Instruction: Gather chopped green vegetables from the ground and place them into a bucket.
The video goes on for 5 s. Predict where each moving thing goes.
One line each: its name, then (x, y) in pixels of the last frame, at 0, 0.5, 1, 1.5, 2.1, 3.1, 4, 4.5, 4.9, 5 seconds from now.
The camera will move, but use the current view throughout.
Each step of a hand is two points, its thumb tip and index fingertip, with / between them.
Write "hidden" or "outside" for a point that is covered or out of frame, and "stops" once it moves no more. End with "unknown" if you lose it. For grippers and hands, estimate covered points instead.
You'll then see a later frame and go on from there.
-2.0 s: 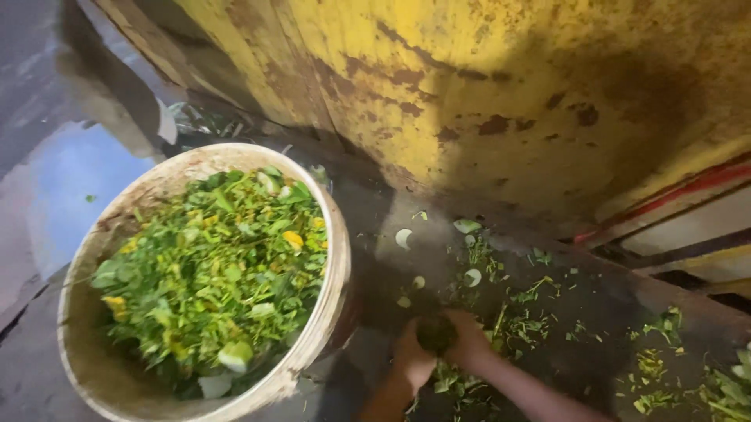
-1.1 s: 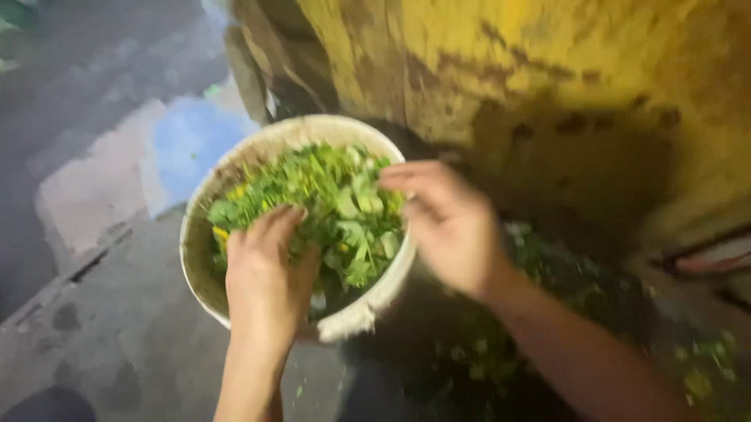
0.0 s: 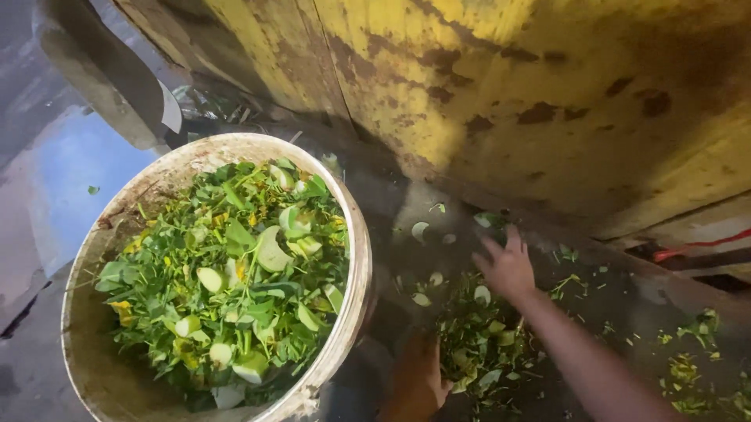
handful of chopped greens: (481, 340) (481, 340) (481, 340) (481, 340) (481, 340) (474, 335) (464, 352) (467, 345) (444, 367) (198, 365)
left hand: (454, 385)/(435, 334) (447, 370)/(425, 331) (441, 364)/(420, 320) (444, 367)/(418, 328) (449, 368)/(427, 326) (447, 367)/(426, 326) (438, 344)/(428, 299) (453, 355)/(453, 320) (422, 297)/(443, 215) (319, 251)/(308, 155)
right hand: (474, 259)/(480, 238) (461, 269)/(460, 247) (433, 294)/(430, 285) (410, 267)/(402, 246) (494, 245)/(507, 227) (505, 316)/(512, 284) (494, 361)/(478, 326) (478, 355)/(478, 321) (472, 285)/(484, 214) (370, 249)/(374, 171)

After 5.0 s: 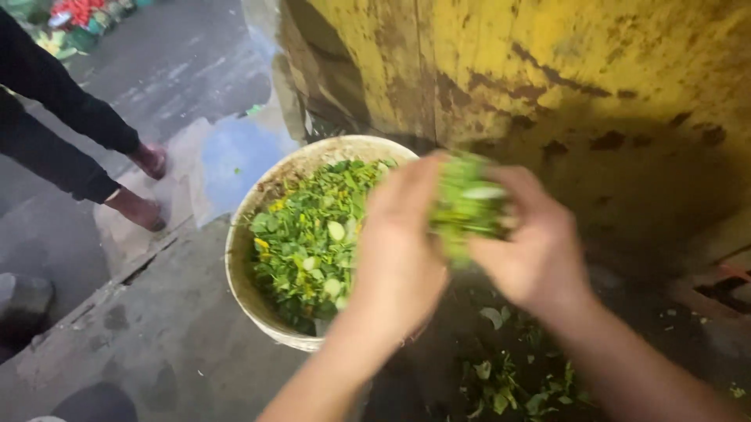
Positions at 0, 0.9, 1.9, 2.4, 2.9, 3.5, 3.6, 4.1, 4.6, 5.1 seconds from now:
handful of chopped greens: (516, 375) (516, 375) (509, 344) (517, 366) (525, 388) (361, 229) (350, 251) hidden hidden hidden
left hand: (432, 228)/(446, 156) (506, 345)/(506, 325) (480, 418)/(469, 387) unknown
right hand: (464, 237)/(475, 178) (581, 291)/(574, 288) (568, 360)/(571, 335) unknown

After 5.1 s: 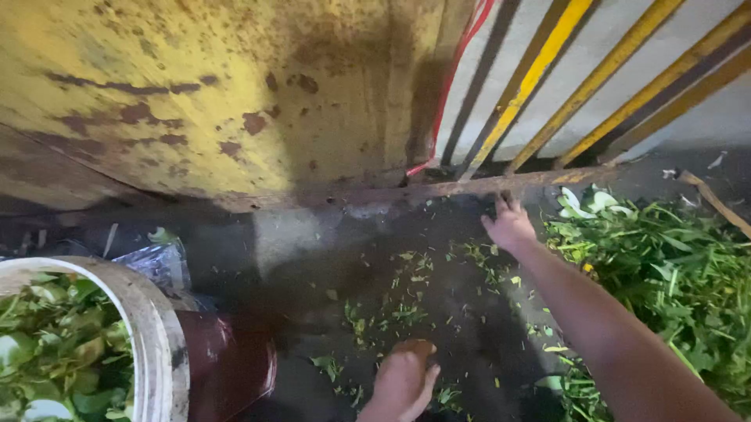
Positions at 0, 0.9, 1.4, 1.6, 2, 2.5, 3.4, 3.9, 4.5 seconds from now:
handful of chopped greens and pale peels: hidden hidden hidden hidden hidden hidden (465, 318) (442, 329) (451, 333)
left hand: (435, 370)/(430, 349) (486, 319)/(472, 287) (499, 327)/(483, 296) (496, 326)/(479, 295) (493, 330)/(478, 297) (474, 336)/(464, 304) (443, 341)/(424, 310) (432, 347)/(413, 298) (429, 352)/(423, 301)
right hand: (481, 220)/(495, 195) (571, 240)/(583, 217) (572, 255)/(596, 222) (600, 271)/(647, 242) (627, 232)/(651, 218) (511, 287)/(506, 261) (478, 262)/(480, 237) (463, 320)/(463, 302) (474, 324)/(485, 295)

